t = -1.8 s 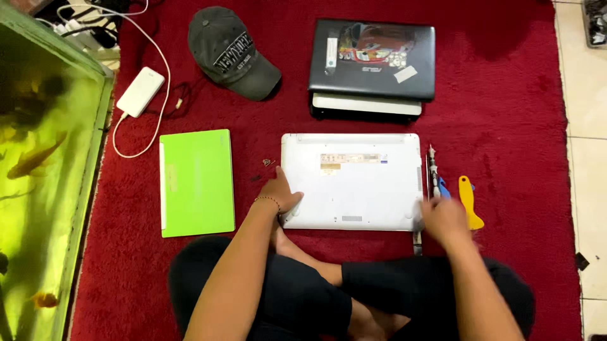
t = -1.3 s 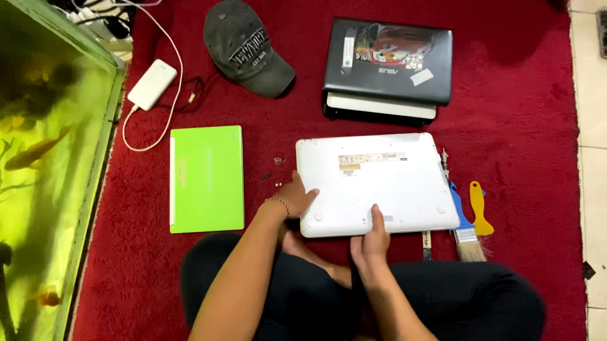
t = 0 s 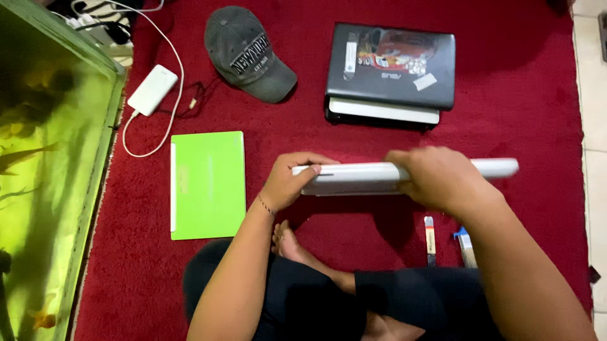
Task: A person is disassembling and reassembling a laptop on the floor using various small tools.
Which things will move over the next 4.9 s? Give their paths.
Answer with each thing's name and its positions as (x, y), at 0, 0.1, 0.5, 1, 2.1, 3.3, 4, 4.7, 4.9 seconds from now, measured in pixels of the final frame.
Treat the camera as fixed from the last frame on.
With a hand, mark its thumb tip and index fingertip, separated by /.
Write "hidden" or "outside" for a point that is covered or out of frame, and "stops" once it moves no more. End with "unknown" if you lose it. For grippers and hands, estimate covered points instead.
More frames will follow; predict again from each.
white laptop: (398, 176) (397, 170) (400, 173) (383, 185) (397, 185) (378, 183) (378, 196) (379, 194) (382, 193)
yellow plastic scraper: (492, 221) (492, 221) (492, 221) (492, 221) (492, 221) (519, 204) (380, 254) (380, 252) (481, 252)
left hand: (321, 167)/(335, 161) (318, 158)/(330, 152) (318, 157)/(330, 148) (313, 102)/(310, 105) (360, 238)/(358, 219) (468, 268)/(465, 246) (354, 246)/(352, 245) (352, 244)/(356, 239) (346, 239)/(356, 237)
right hand: (402, 190)/(394, 167) (403, 177)/(388, 145) (388, 180)/(388, 159) (387, 250)/(387, 250) (408, 242)/(415, 230) (507, 217)/(514, 221) (387, 253)/(380, 246) (400, 242)/(399, 243) (502, 254)/(488, 243)

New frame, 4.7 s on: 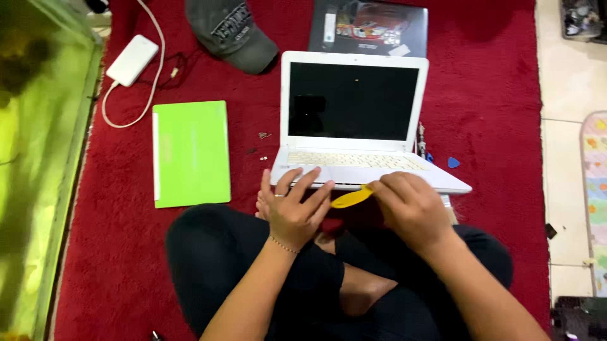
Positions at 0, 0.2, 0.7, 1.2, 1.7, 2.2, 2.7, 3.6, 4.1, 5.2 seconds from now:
white laptop: (355, 142) (358, 142) (372, 141) (365, 139) (340, 142) (326, 139) (311, 130) (303, 129) (304, 132) (380, 142)
yellow plastic scraper: (356, 197) (447, 196) (475, 185) (509, 158) (255, 149) (232, 147) (247, 137) (237, 140) (241, 74) (465, 49)
left hand: (330, 190)/(333, 184) (325, 187)/(334, 182) (325, 193)/(335, 188) (326, 195)/(334, 179) (335, 201)/(329, 185) (343, 208)/(331, 183) (330, 204)/(324, 178) (327, 196)/(324, 181) (326, 208)/(320, 191) (337, 201)/(339, 192)
right hand: (373, 185)/(372, 185) (464, 196)/(451, 186) (457, 183)/(454, 176) (471, 159)/(471, 162) (281, 167)/(282, 162) (258, 163)/(270, 168) (269, 151)/(276, 151) (255, 155)/(268, 153) (257, 104)/(264, 111) (452, 73)/(460, 73)

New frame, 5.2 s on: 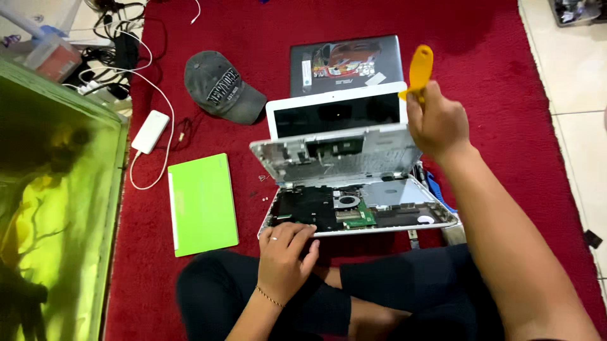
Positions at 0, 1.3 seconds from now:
white laptop: (351, 175) (341, 184)
yellow plastic scraper: (418, 75) (429, 117)
left hand: (315, 239)/(315, 230) (334, 283)/(330, 260)
right hand: (412, 98)/(422, 96) (398, 124)/(413, 128)

